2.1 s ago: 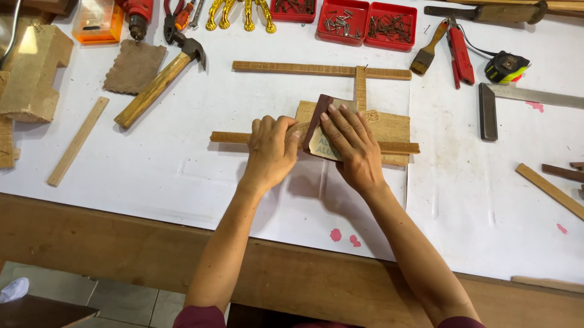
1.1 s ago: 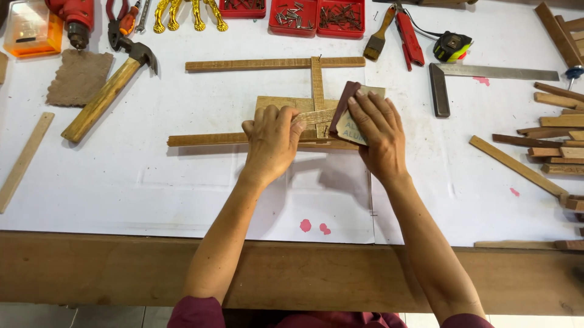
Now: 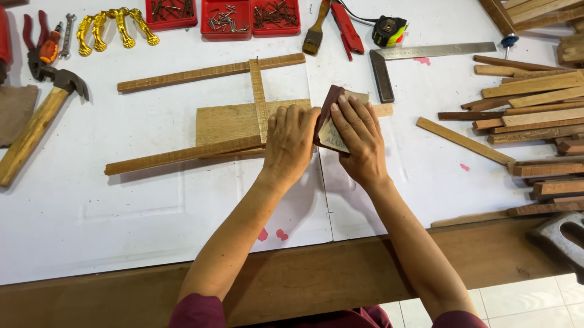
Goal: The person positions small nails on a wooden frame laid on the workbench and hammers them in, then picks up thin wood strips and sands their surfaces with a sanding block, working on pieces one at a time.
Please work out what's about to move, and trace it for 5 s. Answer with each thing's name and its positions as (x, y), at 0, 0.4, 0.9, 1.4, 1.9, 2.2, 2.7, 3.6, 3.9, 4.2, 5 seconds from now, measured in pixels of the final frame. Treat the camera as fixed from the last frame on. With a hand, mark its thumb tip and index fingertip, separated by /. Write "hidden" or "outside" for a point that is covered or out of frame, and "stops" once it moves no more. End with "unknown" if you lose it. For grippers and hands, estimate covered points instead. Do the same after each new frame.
folded maroon and tan sandpaper: (340, 118) (362, 117) (396, 117) (422, 120) (451, 131) (471, 138) (472, 148) (469, 144) (462, 135) (437, 125) (366, 114)
short thin wood strip: (334, 116) (350, 115) (371, 113) (403, 115) (427, 121) (445, 124) (465, 136) (455, 132) (434, 126) (406, 119) (366, 112)
left hand: (310, 128)/(316, 110) (333, 124)/(333, 111) (354, 121)/(353, 109) (387, 122)/(390, 108) (409, 123)/(411, 115) (419, 126)/(425, 115) (443, 138)/(452, 130) (436, 136)/(439, 128) (416, 129)/(422, 118) (388, 125)/(392, 113) (331, 126)/(354, 112)
right hand: (346, 136)/(333, 105) (368, 131)/(356, 105) (402, 134)/(394, 104) (426, 137)/(420, 108) (444, 142)/(449, 120) (469, 148)/(470, 127) (462, 163)/(471, 137) (459, 151)/(469, 132) (456, 146)/(462, 122) (439, 141)/(436, 113) (366, 122)/(376, 103)

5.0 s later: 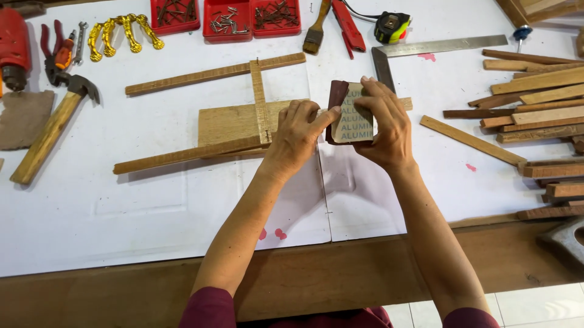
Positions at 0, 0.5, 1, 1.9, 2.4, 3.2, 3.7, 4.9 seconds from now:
folded maroon and tan sandpaper: (350, 113) (306, 111) (281, 108) (183, 126) (118, 147) (81, 163) (30, 186) (28, 190)
short thin wood strip: (350, 110) (305, 108) (277, 109) (213, 126) (152, 147) (100, 160) (75, 172) (39, 186)
left hand: (317, 125)/(337, 111) (312, 121)/(295, 110) (300, 125)/(275, 96) (205, 147)/(185, 122) (140, 156)/(123, 148) (108, 173)/(88, 166) (58, 189)/(36, 184) (61, 196)/(36, 190)
right hand: (351, 121)/(358, 101) (307, 119)/(320, 78) (302, 122)/(301, 89) (217, 136)/(220, 122) (163, 154)/(159, 139) (106, 166)/(103, 150) (85, 177)/(81, 162) (56, 179)/(59, 174)

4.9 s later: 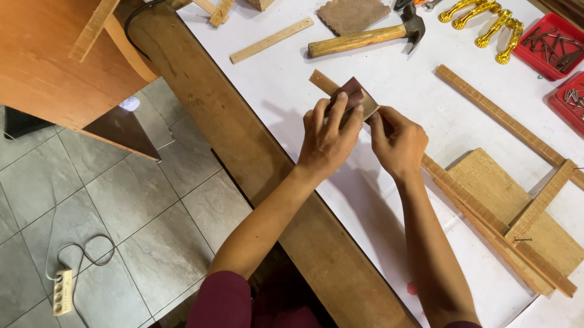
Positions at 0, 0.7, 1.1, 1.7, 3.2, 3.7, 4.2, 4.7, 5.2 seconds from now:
folded maroon and tan sandpaper: (353, 101) (324, 88) (339, 93) (331, 89) (371, 101) (390, 111) (409, 120) (414, 118) (417, 145)
short thin wood strip: (357, 104) (355, 112) (359, 111) (362, 114) (385, 118) (404, 128) (419, 135) (437, 148) (448, 157)
left hand: (358, 124)/(359, 109) (335, 111)/(333, 94) (346, 115)/(346, 98) (338, 108)/(335, 94) (373, 127)/(374, 110) (394, 135)/(395, 120) (406, 145)/(407, 129) (413, 143)/(416, 125) (422, 143)/(430, 116)
right hand: (375, 115)/(374, 109) (364, 128)/(371, 112) (365, 128)/(372, 111) (367, 130)/(376, 114) (389, 133)/(403, 114) (409, 145)/(428, 127) (423, 153)/(453, 128) (440, 167)/(475, 129) (458, 169)/(467, 150)

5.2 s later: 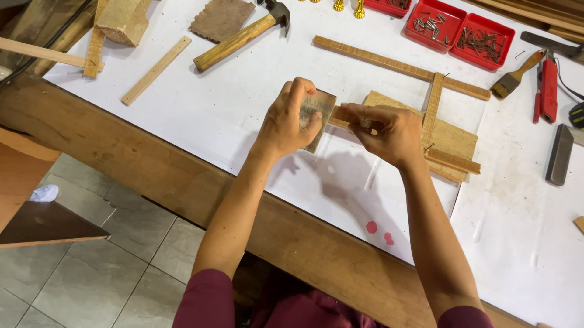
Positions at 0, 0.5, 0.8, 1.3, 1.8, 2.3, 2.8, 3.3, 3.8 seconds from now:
folded maroon and tan sandpaper: (313, 118) (314, 110) (316, 113) (328, 108) (351, 98) (327, 97) (331, 105) (340, 106) (367, 111)
short thin wood strip: (339, 118) (350, 94) (351, 94) (339, 97) (319, 95) (335, 91) (340, 100) (332, 103) (334, 106)
left hand: (316, 115)/(311, 91) (318, 106)/(299, 77) (311, 102)/(303, 87) (301, 113)/(303, 96) (292, 105)/(289, 92) (312, 112)/(299, 95) (316, 118)/(311, 95) (316, 118)/(310, 99) (320, 120)/(316, 105)
right hand: (351, 124)/(348, 106) (315, 155)/(314, 104) (315, 126)/(317, 97) (327, 114)/(323, 89) (342, 105)/(345, 79) (317, 100)/(318, 84) (322, 109)/(325, 91) (333, 112)/(336, 90) (354, 114)/(360, 93)

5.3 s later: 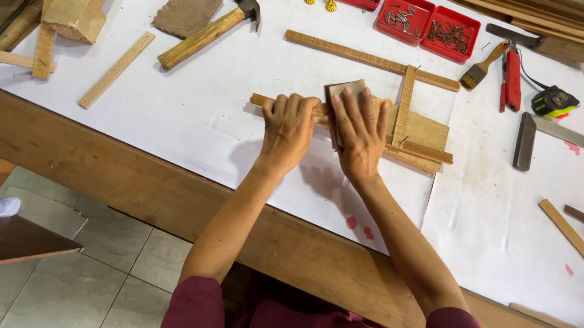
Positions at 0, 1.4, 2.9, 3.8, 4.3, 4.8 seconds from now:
folded maroon and tan sandpaper: (347, 113) (441, 147) (573, 211) outside outside outside
short thin wood strip: (330, 109) (435, 138) (565, 200) outside outside outside
left hand: (316, 120)/(317, 102) (409, 143)/(420, 130) (541, 194)/(552, 186) outside outside outside
right hand: (331, 117)/(337, 95) (429, 148)/(439, 128) (560, 211)/(581, 194) outside outside outside

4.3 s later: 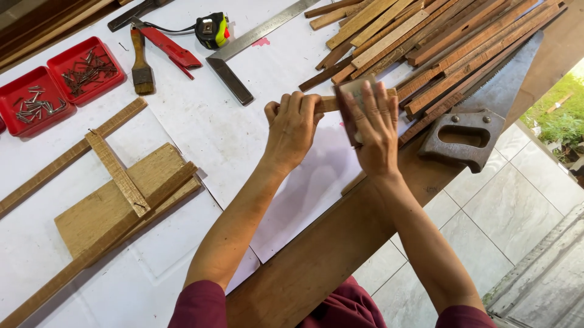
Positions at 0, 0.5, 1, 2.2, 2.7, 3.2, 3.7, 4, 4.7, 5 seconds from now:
folded maroon and tan sandpaper: (358, 108) (364, 106) (324, 110) (264, 94) (262, 99) (215, 109) (207, 131) (171, 152) (130, 195) (79, 228)
short thin wood strip: (334, 103) (332, 104) (316, 105) (300, 102) (273, 101) (252, 116) (221, 133) (194, 152) (138, 197) (117, 214)
left hand: (321, 113)/(320, 102) (319, 116)/(315, 105) (321, 113)/(301, 110) (279, 115)/(265, 88) (270, 123)/(263, 103) (231, 126)/(219, 112) (228, 149)/(213, 134) (196, 165)/(177, 154) (157, 207)/(134, 199) (114, 230)/(88, 225)
right hand: (352, 114)/(349, 96) (357, 108)/(356, 90) (321, 119)/(332, 101) (308, 113)/(314, 98) (285, 113)/(286, 96) (267, 124)/(258, 107) (231, 138)/(233, 129) (204, 157)/(203, 147) (160, 194)/(150, 188) (133, 214)/(121, 204)

